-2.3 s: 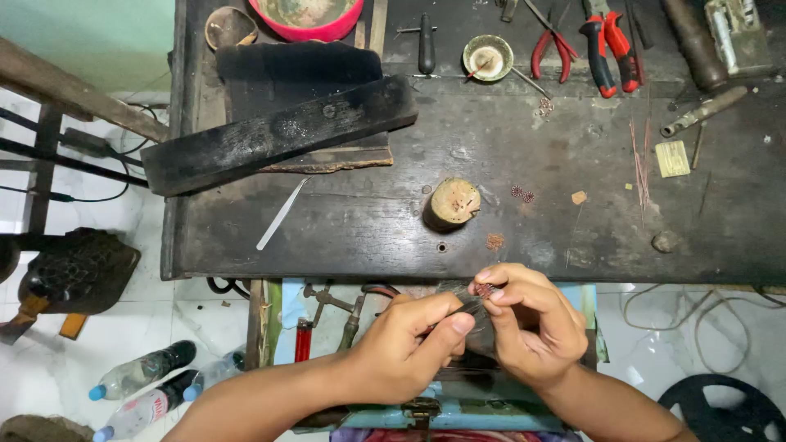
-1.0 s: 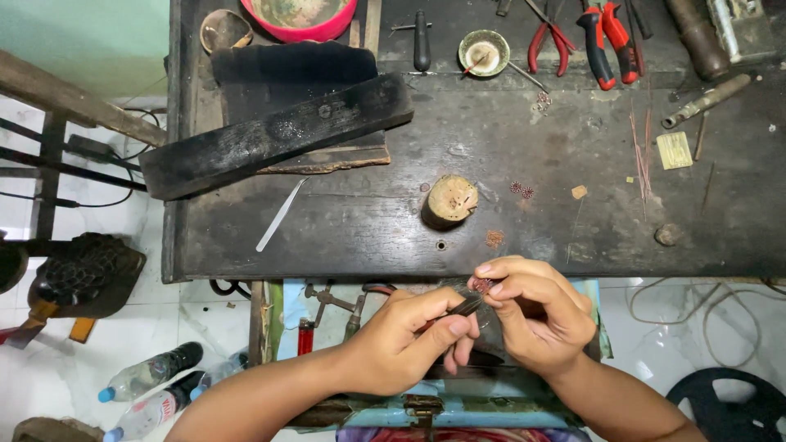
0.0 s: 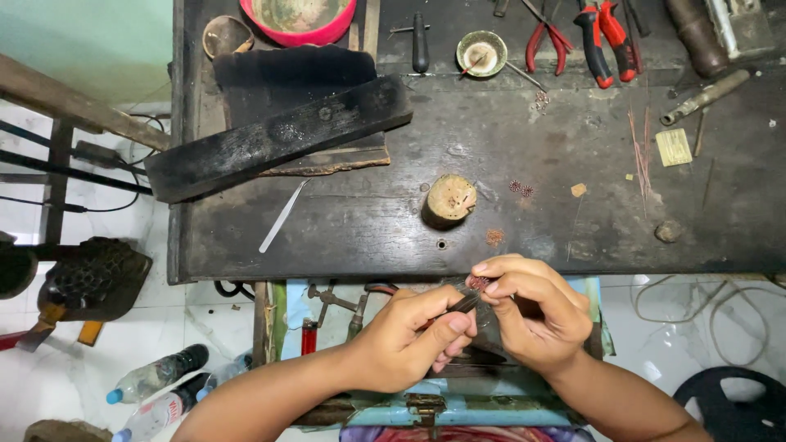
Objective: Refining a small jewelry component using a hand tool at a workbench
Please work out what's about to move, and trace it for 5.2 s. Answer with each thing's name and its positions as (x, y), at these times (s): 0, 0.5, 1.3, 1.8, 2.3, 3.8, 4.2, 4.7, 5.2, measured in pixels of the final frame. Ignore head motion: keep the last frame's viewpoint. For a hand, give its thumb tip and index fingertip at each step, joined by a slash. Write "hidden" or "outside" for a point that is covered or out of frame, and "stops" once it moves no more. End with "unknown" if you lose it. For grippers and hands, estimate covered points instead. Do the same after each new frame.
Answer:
small copper jewelry piece: (479, 284) (478, 282) (477, 282) (506, 271) (567, 221) (516, 244) (515, 244) (515, 240) (506, 246)
small dark pliers with red grips: (451, 312) (450, 312) (452, 310) (472, 321) (484, 278) (469, 279) (459, 270) (468, 280) (451, 275)
left hand: (464, 319)/(466, 335) (467, 320)/(475, 330) (466, 315)/(455, 335) (481, 334)/(483, 318) (464, 273)/(487, 248) (455, 282)/(455, 281) (449, 276)/(450, 267) (457, 281)/(461, 272) (455, 277)/(458, 271)
right hand: (492, 292)/(491, 291) (490, 292)/(492, 289) (487, 286)/(490, 290) (514, 277)/(532, 277) (572, 228)/(589, 230) (522, 255)/(534, 247) (519, 255)/(527, 247) (518, 250)/(530, 243) (510, 256)/(518, 244)

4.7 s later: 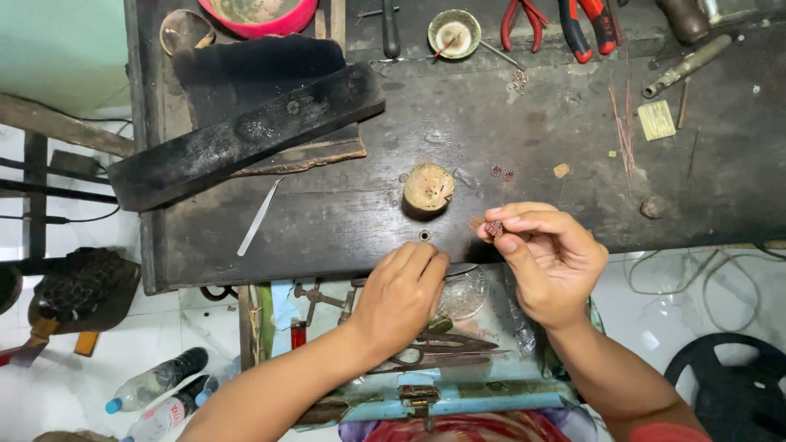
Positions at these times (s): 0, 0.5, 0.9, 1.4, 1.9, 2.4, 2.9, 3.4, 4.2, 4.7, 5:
small copper jewelry piece: (494, 228) (485, 235) (458, 253) (541, 187) (525, 189) (509, 199) (485, 221) (454, 269) (481, 262) (477, 266) (475, 266)
small dark pliers with red grips: (452, 270) (431, 267) (402, 279) (444, 262) (443, 256) (443, 262) (451, 282) (424, 318) (438, 299) (446, 288) (445, 289)
left hand: (441, 272)/(445, 262) (435, 269)/(438, 264) (422, 265)/(432, 271) (446, 267)/(437, 233) (449, 270)/(440, 232) (446, 269)/(438, 233) (437, 269)/(432, 286) (407, 309)/(429, 282) (440, 293)/(451, 267) stops
right hand: (497, 238)/(509, 230) (489, 245)/(497, 232) (454, 266)/(466, 251) (537, 199)/(556, 184) (525, 205)/(542, 186) (511, 215)/(526, 194) (485, 240)/(497, 219) (453, 284)/(460, 260) (483, 276)/(491, 254) (476, 275)/(483, 257) (473, 275)/(480, 257)

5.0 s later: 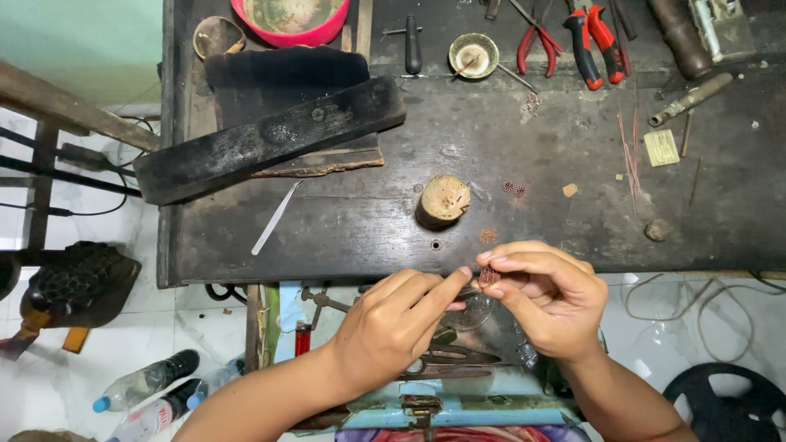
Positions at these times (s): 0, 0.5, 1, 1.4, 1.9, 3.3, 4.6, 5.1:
small copper jewelry piece: (489, 275) (487, 275) (485, 279) (479, 296) (479, 297) (477, 283) stops
small dark pliers with red grips: (461, 295) (459, 294) (441, 321) (443, 322) (443, 321) (446, 309) stops
left hand: (457, 300)/(467, 272) (457, 299)/(464, 270) (463, 324)/(466, 311) (466, 329)/(471, 325) (467, 328)/(466, 330) (466, 316)/(465, 330) (468, 313)/(471, 324) (466, 318)/(479, 323)
right hand: (487, 283)/(494, 266) (486, 282)/(493, 265) (494, 290)/(499, 283) (484, 303)/(492, 301) (483, 303)/(489, 305) (484, 287)/(489, 292) stops

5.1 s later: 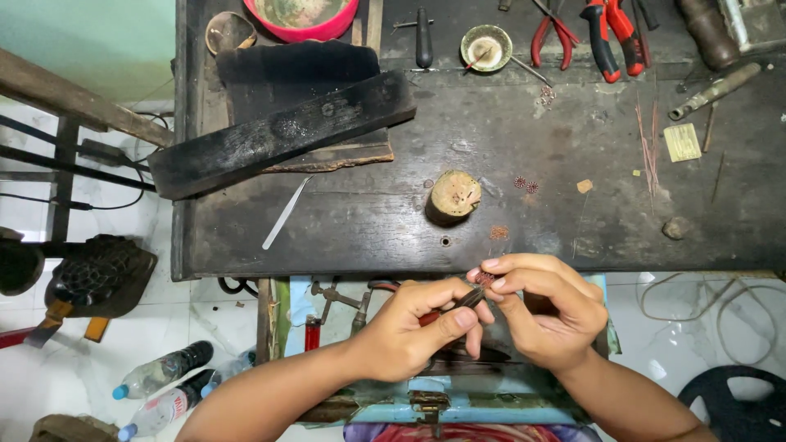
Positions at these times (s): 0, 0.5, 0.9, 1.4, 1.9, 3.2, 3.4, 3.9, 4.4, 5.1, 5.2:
small copper jewelry piece: (485, 279) (484, 280) (484, 282) (483, 283) (479, 282) (481, 291) (480, 292) (496, 287) (571, 211) (539, 223) (537, 226)
small dark pliers with red grips: (456, 306) (454, 307) (454, 307) (454, 307) (456, 308) (458, 316) (459, 316) (465, 318) (475, 295) (476, 287) (477, 287)
left hand: (474, 316)/(488, 321) (473, 317)/(488, 320) (473, 316)/(480, 326) (471, 316)/(478, 325) (473, 316)/(481, 324) (474, 325)/(484, 330) (474, 325)/(484, 330) (476, 329)/(488, 322) (475, 305)/(477, 279) (465, 279)/(465, 280) (468, 280)/(467, 283)
right hand: (497, 281)/(497, 287) (495, 282)/(495, 291) (495, 281)/(494, 290) (494, 279)/(493, 291) (491, 281)/(491, 291) (492, 291)/(493, 301) (489, 293)/(493, 301) (504, 292)/(519, 289) (576, 224)/(603, 216) (544, 232)/(563, 229) (540, 234)/(559, 232)

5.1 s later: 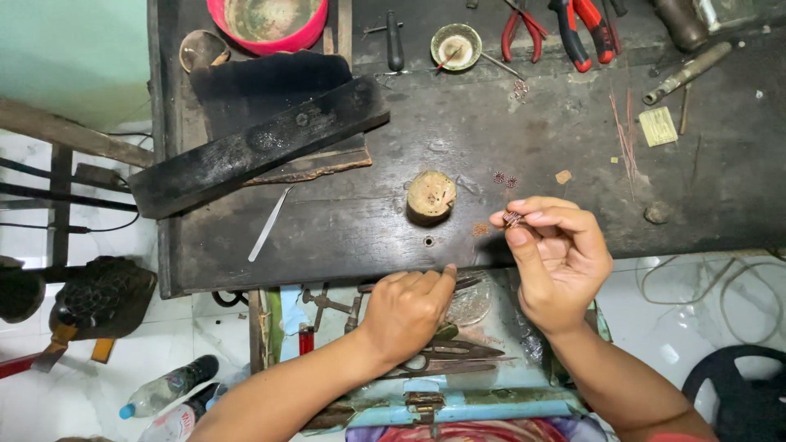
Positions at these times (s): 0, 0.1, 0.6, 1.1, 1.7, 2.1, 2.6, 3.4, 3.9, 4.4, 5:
small copper jewelry piece: (512, 219) (510, 222) (474, 240) (450, 257) (448, 268) (473, 250) (472, 257) (469, 252) (452, 278) stops
small dark pliers with red grips: (461, 285) (462, 285) (442, 273) (426, 288) hidden hidden hidden hidden (427, 300) (432, 299) (434, 298)
left hand: (449, 278)/(450, 279) (452, 279)/(451, 281) (436, 276)/(447, 265) (424, 277)/(431, 271) (440, 282)/(442, 281) (428, 288)/(442, 256) (429, 285)/(442, 253) (432, 286)/(441, 265) (444, 304)/(443, 314) stops
right hand: (517, 227)/(536, 223) (514, 230)/(533, 226) (482, 245)/(481, 239) (446, 271)/(450, 249) (449, 275)/(452, 260) (469, 266)/(479, 247) (468, 268)/(479, 253) (480, 263)/(476, 248) (461, 285)/(467, 281) (463, 281)/(467, 281) (464, 275)/(466, 279)

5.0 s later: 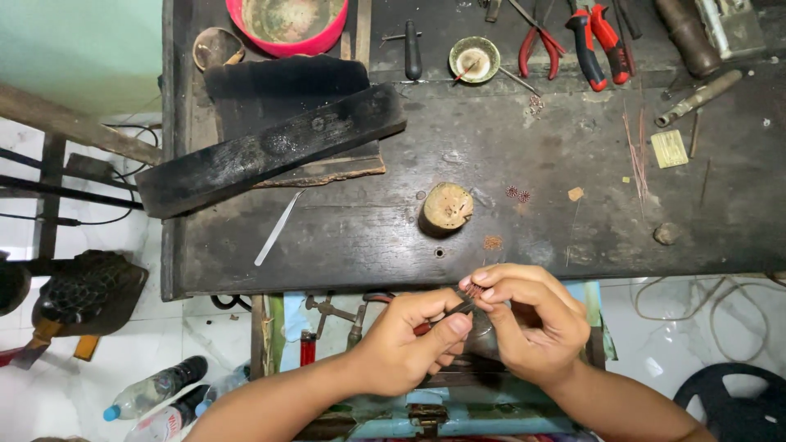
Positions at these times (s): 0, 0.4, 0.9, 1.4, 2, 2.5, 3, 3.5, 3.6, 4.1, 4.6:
small copper jewelry piece: (474, 290) (474, 287) (475, 286) (474, 283) (474, 280) (471, 276) (472, 275) (470, 274) (469, 277) stops
left hand: (466, 320)/(459, 336) (466, 316)/(463, 333) (467, 315)/(461, 334) (468, 312)/(464, 328) (468, 310)/(462, 328) (466, 305)/(457, 325) (467, 304)/(459, 324) (464, 303)/(455, 323) (466, 309)/(458, 327) (468, 311)/(460, 330) (464, 315)/(446, 332)
right hand: (483, 292)/(485, 297) (484, 289)/(486, 294) (485, 289)/(486, 293) (481, 284)/(486, 289) (481, 280)/(484, 287) (483, 276)/(483, 283) (481, 275)/(483, 282) (478, 275)/(481, 282) (479, 277)/(481, 284) (485, 281)/(485, 290) (477, 290)/(487, 288)

